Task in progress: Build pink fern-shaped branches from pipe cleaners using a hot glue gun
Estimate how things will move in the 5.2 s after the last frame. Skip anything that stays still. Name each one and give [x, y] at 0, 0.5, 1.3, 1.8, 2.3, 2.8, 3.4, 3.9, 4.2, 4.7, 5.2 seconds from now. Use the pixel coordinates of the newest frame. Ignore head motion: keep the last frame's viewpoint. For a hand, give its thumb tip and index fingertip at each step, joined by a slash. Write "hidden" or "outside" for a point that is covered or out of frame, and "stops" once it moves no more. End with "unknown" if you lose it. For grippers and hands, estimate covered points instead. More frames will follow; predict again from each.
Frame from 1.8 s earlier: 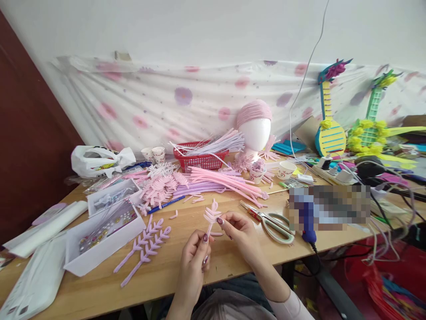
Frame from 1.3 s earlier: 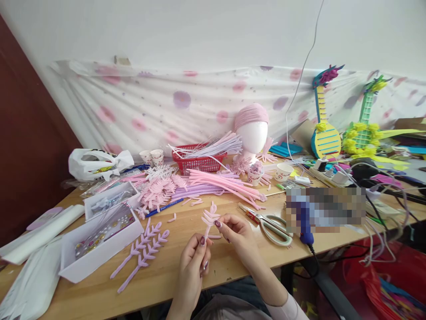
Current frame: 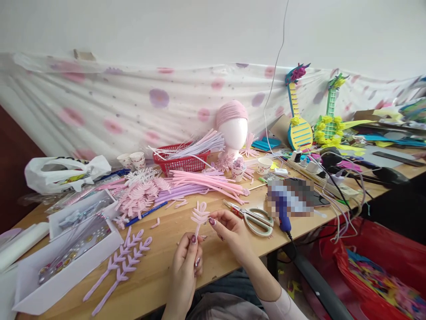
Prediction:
pink pipe cleaner fern branch: [199, 219] [200, 219] [201, 219] [193, 219] [179, 215] [195, 214] [196, 216] [198, 217] stops
blue hot glue gun: [282, 209] [282, 209] [282, 209] [282, 209] [282, 209] [281, 202] [290, 203] [237, 247] [233, 244] stops
left hand: [197, 235]/[201, 242] [197, 236]/[200, 244] [196, 237]/[200, 243] [191, 235]/[196, 241] [185, 232]/[189, 238] [197, 233]/[200, 238] [197, 236]/[200, 240] [198, 236]/[199, 244] stops
right hand: [211, 220]/[210, 219] [212, 217]/[211, 219] [210, 221]/[211, 224] [210, 223]/[208, 219] [207, 229]/[207, 225] [281, 212]/[296, 223] [277, 204]/[277, 212] [227, 252]/[231, 257] [221, 250]/[235, 258] [220, 249]/[233, 258] [223, 247]/[235, 256]

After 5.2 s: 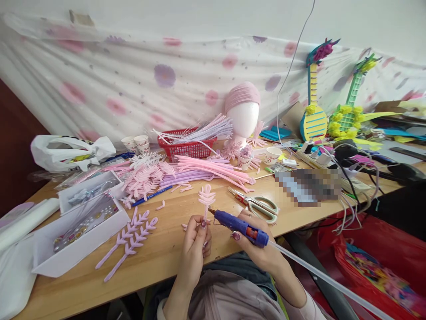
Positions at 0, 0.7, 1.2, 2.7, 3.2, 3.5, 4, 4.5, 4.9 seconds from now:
pink pipe cleaner fern branch: [206, 201] [202, 201] [163, 201] [184, 205] [192, 208] [193, 208] [179, 204] [175, 209] [177, 215]
blue hot glue gun: [242, 228] [279, 190] stops
short pink pipe cleaner piece: hidden hidden [203, 220] [201, 239] [199, 236] [198, 234] [197, 232] [194, 225] [194, 222]
left hand: [206, 219]/[208, 226] [204, 220]/[205, 226] [173, 219]/[172, 230] [197, 225]/[194, 233] [203, 231]/[199, 241] [204, 232]/[198, 243] [192, 223]/[188, 234] [199, 227]/[193, 221] [194, 228]/[191, 220]
right hand: [230, 231]/[241, 240] [271, 187]/[273, 197] [262, 221]/[268, 230] [205, 235]/[200, 237] [204, 239]/[205, 232] [203, 238]/[206, 233] [203, 225]/[206, 232] stops

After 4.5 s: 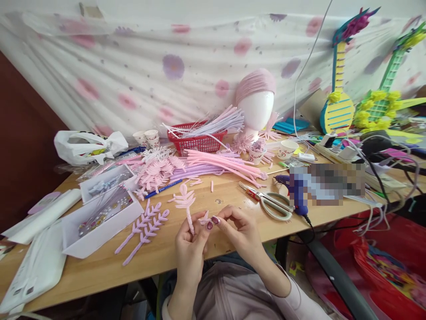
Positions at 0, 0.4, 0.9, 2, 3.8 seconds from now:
pink pipe cleaner fern branch: [186, 203] [187, 208] [192, 213] [188, 211] [198, 200]
short pink pipe cleaner piece: [205, 219] [205, 217] [205, 217] [209, 220] [215, 225]
left hand: [211, 221]/[204, 215] [205, 222]/[202, 214] [204, 222]/[204, 215] [207, 224]/[208, 221] [214, 222]/[209, 226]
right hand: [216, 218]/[217, 224] [214, 219]/[215, 227] [211, 221]/[216, 231] [214, 218]/[213, 226] [312, 184]/[304, 188]

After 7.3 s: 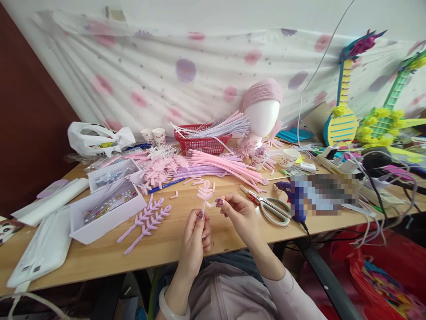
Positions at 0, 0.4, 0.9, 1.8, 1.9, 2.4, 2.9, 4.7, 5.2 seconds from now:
pink pipe cleaner fern branch: [205, 196] [188, 196] [192, 196] [206, 198] [206, 198] [205, 198] [205, 197] [230, 206] [229, 206]
short pink pipe cleaner piece: [211, 204] [209, 219] [213, 219] [207, 202] [207, 202] [206, 202] [205, 203] [230, 204] [229, 204]
right hand: [219, 201]/[219, 205] [216, 213]/[219, 219] [221, 213]/[223, 218] [215, 199]/[217, 201] [214, 199]/[216, 201] [214, 199]/[214, 202] [213, 207]/[212, 203] [232, 219]/[228, 216] [230, 219]/[226, 216]

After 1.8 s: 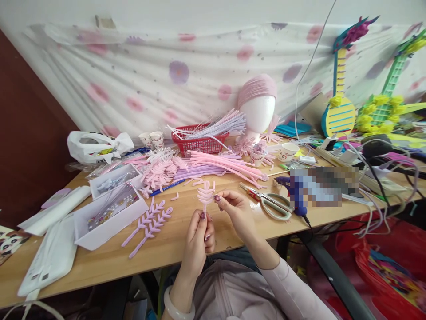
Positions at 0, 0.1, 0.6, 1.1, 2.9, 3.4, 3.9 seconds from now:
pink pipe cleaner fern branch: [206, 197] [205, 198] [205, 197] [205, 197] [230, 205] stops
short pink pipe cleaner piece: [207, 202] [207, 202] [206, 202] [205, 202] [230, 203] stops
white charging cable: [50, 305] [50, 305] [50, 305] [50, 305] hidden hidden outside
right hand: [215, 198]/[217, 200] [214, 199]/[216, 200] [213, 199]/[214, 201] [213, 207]/[212, 202] [232, 217]/[228, 214] stops

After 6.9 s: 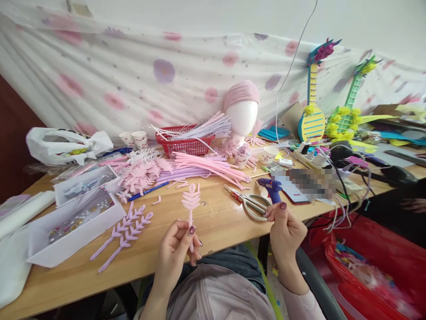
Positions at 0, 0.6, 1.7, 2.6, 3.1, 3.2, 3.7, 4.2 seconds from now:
pink pipe cleaner fern branch: [191, 204] [190, 202] [191, 201] [176, 198] [149, 199] [151, 198] [161, 196] [170, 208]
blue hot glue gun: [272, 189] [275, 185] [226, 227] [261, 206] [274, 194] stops
short pink pipe cleaner piece: [191, 207] [190, 205] [191, 203] [176, 201] [149, 201] [151, 200] [161, 198] [170, 206]
left hand: [195, 226]/[192, 232] [198, 228]/[197, 237] [197, 227]/[194, 237] [184, 226]/[183, 234] [162, 222]/[162, 225] [163, 221]/[163, 225] [167, 222]/[162, 226] [181, 224]/[183, 221]
right hand: [279, 204]/[269, 220] [265, 184]/[267, 189] [214, 233]/[229, 239] [252, 207]/[253, 214] unknown

